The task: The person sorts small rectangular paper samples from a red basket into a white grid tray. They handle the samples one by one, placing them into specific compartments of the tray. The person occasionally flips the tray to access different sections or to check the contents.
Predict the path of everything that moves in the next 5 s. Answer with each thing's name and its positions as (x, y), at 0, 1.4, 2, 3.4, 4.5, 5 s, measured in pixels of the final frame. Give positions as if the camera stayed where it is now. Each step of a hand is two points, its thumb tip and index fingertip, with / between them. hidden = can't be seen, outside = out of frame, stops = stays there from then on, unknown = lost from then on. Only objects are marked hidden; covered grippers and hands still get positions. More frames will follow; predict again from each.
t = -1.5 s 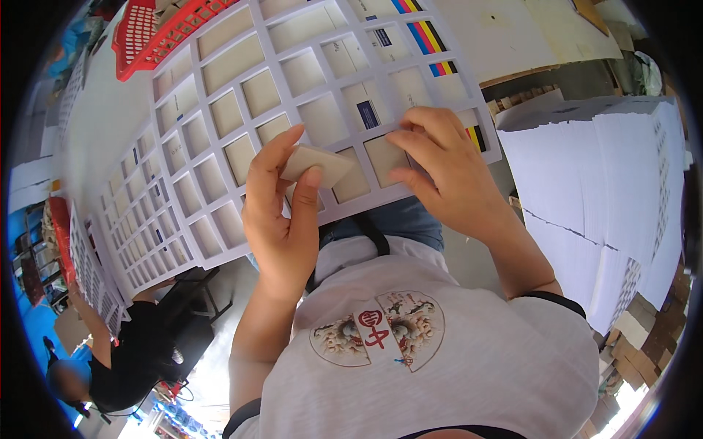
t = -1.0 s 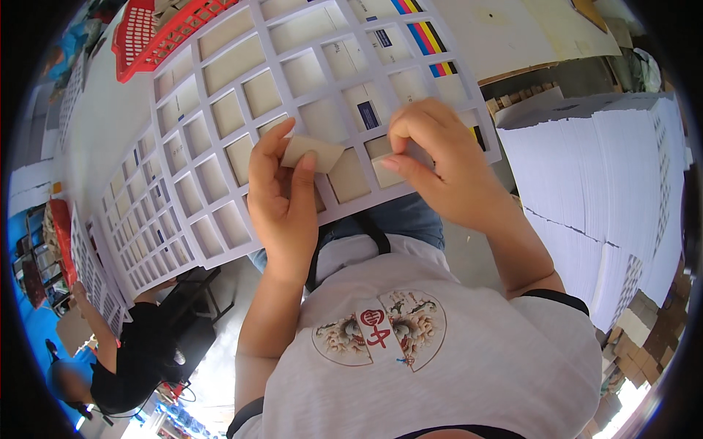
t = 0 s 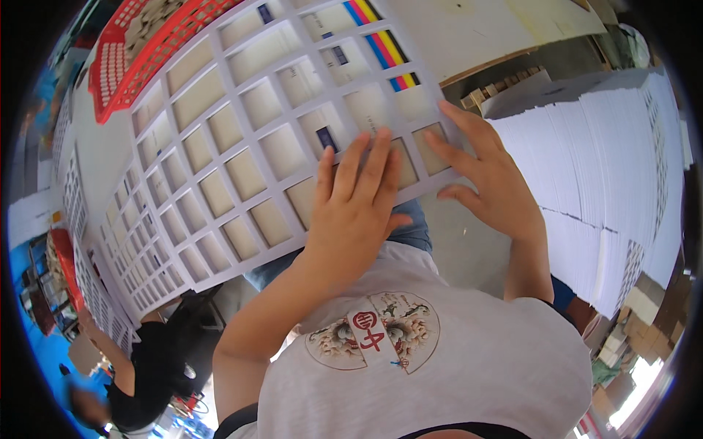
white grid tray with blue labels: (137, 247) (150, 244) (195, 169) (246, 134) stops
bunch of beige paper cards: hidden hidden hidden (112, 62) (130, 142) (124, 175)
left hand: (400, 210)/(403, 157) (180, 353)/(169, 329) (229, 294)/(208, 271) (324, 247)/(343, 230) (110, 145)/(117, 128) (107, 190)/(115, 165)
right hand: (449, 188)/(429, 139) outside outside unknown

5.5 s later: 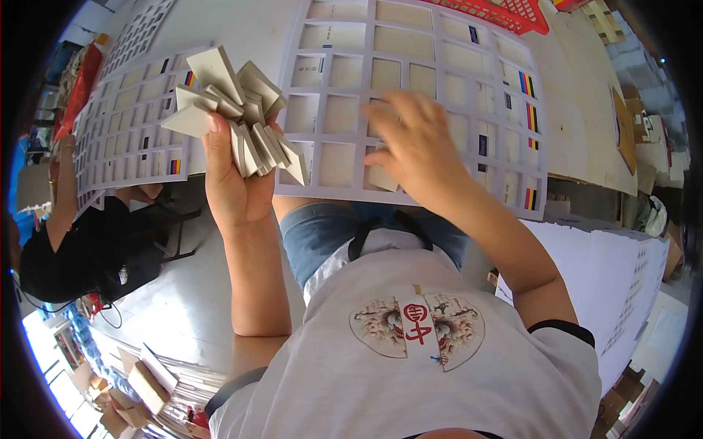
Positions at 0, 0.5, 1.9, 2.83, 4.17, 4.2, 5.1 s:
bunch of beige paper cards: (236, 115) (224, 136) (402, 158) (411, 149) (430, 154) (432, 155) (437, 159)
beige paper card: hidden hidden (460, 123) (471, 186) stops
left hand: (207, 119)/(224, 97) (194, 146)/(213, 119) (391, 145)/(390, 121) (411, 136)/(404, 112) (434, 132)/(422, 115) (437, 133)/(424, 116) (441, 137)/(427, 117)
right hand: (380, 146)/(370, 121) (385, 197)/(388, 163) (458, 141)/(473, 109) (469, 202)/(481, 172) (505, 194)/(506, 184) (502, 193)/(501, 183) (447, 221)/(477, 179)

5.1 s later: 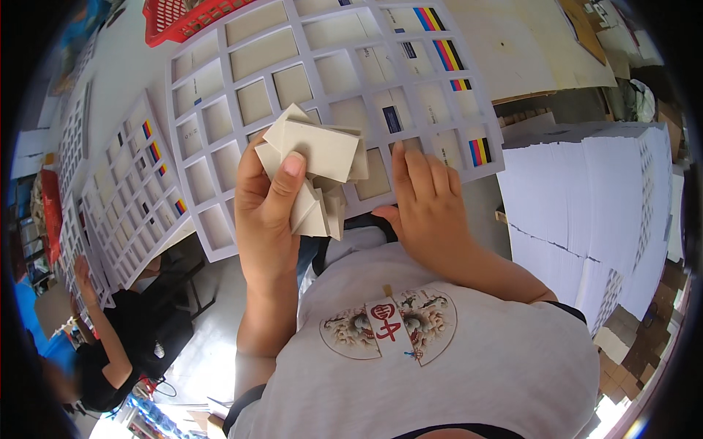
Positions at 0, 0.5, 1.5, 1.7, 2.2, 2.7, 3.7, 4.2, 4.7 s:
white grid tray with blue labels: (319, 101) (319, 101) (319, 101) (319, 101) (319, 101) (319, 101) (311, 98) (317, 91) (372, 86)
stack of white grid trays: hidden hidden hidden hidden hidden hidden (321, 102) (319, 99) (371, 95)
bunch of beige paper cards: (313, 170) (369, 198) (401, 248) (400, 242) (408, 248) (438, 232) (212, 279) (211, 276) (273, 281)
beige paper card: hidden (384, 165) (451, 158) (445, 170) (447, 166) (447, 162) (460, 134) stops
beige paper card: hidden hidden hidden hidden (491, 139) (471, 153) (490, 127) stops
left hand: (294, 153)/(292, 126) (378, 184)/(367, 150) (414, 249)/(412, 220) (410, 244)/(409, 214) (418, 251)/(418, 218) (448, 247)/(453, 211) (184, 278)/(188, 254) (183, 268)/(195, 244) (248, 266)/(263, 240)
right hand: (385, 210)/(396, 154) (392, 174)/(385, 146) (460, 146)/(453, 133) (452, 169)/(445, 147) (500, 141)/(499, 130) (473, 184)/(476, 148) (513, 142)/(516, 115) (513, 142)/(473, 115) (551, 151)/(532, 128)

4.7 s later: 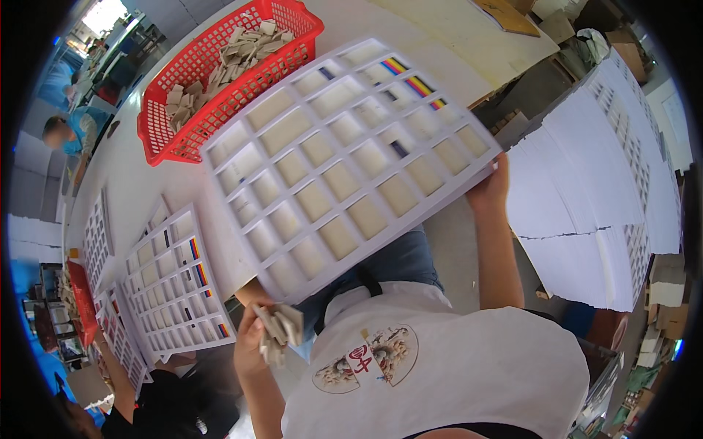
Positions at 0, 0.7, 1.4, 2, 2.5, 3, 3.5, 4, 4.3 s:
white grid tray with blue labels: (335, 159) (441, 72) (423, 63) stops
stack of white grid trays: (338, 167) (437, 82) (422, 74) stops
white grid tray with black labels: (170, 288) (170, 288) (170, 288) (194, 262) (289, 196) stops
bunch of beige paper cards: (279, 331) (418, 155) (280, 278) (206, 372) (286, 304) (293, 293) (292, 306) stops
beige paper card: hidden hidden hidden hidden hidden hidden hidden (284, 231) (285, 246)
left hand: (254, 319)/(268, 301) (404, 130)/(412, 131) (259, 274)/(259, 262) (191, 378)/(191, 364) (263, 299)/(266, 284) (276, 288)/(272, 277) (276, 302)/(277, 294) stops
right hand: (500, 150)/(478, 138) (548, 82)/(530, 76) (463, 54)/(451, 48) (263, 264)/(265, 264) (364, 172)/(369, 154) (292, 271)/(284, 264) (272, 254)/(264, 248) (281, 227)/(276, 224) (281, 239)/(271, 238)

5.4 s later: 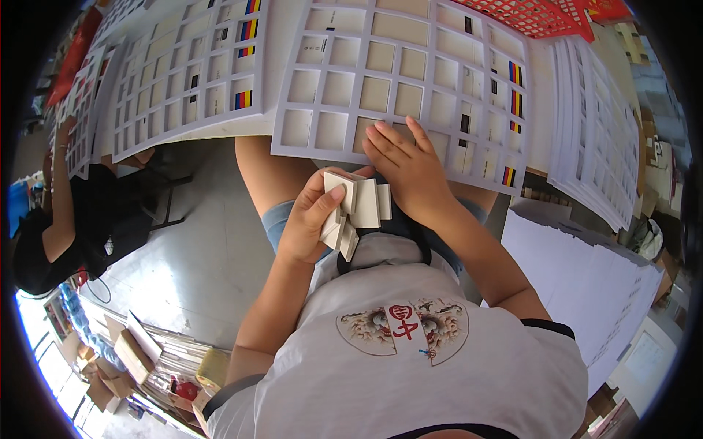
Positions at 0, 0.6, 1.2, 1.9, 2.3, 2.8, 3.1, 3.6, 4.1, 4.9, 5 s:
bunch of beige paper cards: (354, 211) (399, 197) (401, 211) (408, 203) (417, 203) (430, 231) (431, 229) (427, 217) (413, 221) (425, 205) (423, 204)
beige paper card: hidden hidden hidden hidden hidden (454, 198) (494, 161) stops
beige paper card: hidden hidden hidden hidden hidden hidden (463, 215) (463, 194) (522, 173) stops
left hand: (338, 185)/(349, 176) (399, 167)/(407, 166) (401, 184)/(403, 186) (417, 181)/(417, 177) (428, 188)/(426, 183) (443, 223)/(446, 215) (445, 214)/(447, 210) (440, 191)/(444, 192) (430, 182)/(435, 184) (432, 164)/(442, 173) (431, 166)/(442, 176)
right hand: (383, 167)/(372, 142) (450, 156)/(451, 139) (455, 141)/(448, 128) (468, 178)/(472, 148) (466, 163)/(466, 147) (465, 188)/(461, 186) (504, 155)/(502, 149) (478, 203)/(478, 183) (522, 166)/(518, 151) (506, 190)/(507, 163) (505, 190)/(504, 169)

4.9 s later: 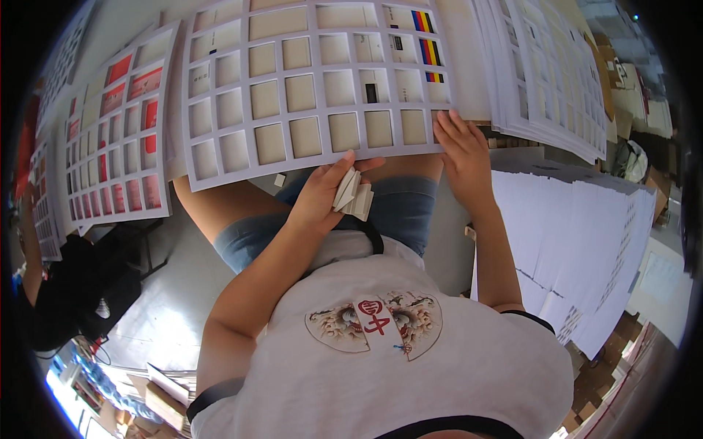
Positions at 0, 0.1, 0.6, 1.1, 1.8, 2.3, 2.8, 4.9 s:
white grid tray with red labels: (115, 134) (115, 134) (108, 158) (174, 146) (319, 79) (313, 81) stops
bunch of beige paper cards: (354, 194) (351, 194) (174, 249) (251, 283) (282, 237) (256, 217) (269, 216) (321, 215)
beige paper card: hidden hidden hidden hidden hidden (289, 168) (285, 154) (275, 153)
left hand: (346, 150)/(365, 155) (346, 153)/(366, 158) (153, 226)/(166, 215) (233, 254)/(252, 244) (269, 234)/(270, 199) (257, 217)/(244, 187) (263, 225)/(261, 187) (325, 211)/(323, 182)
right hand: (446, 151)/(437, 123) (445, 152)/(436, 130) (379, 153)/(367, 116) (295, 142)/(298, 93) (461, 96)/(465, 78) (307, 156)/(298, 142) (300, 147)/(286, 135) (377, 116)/(366, 100)

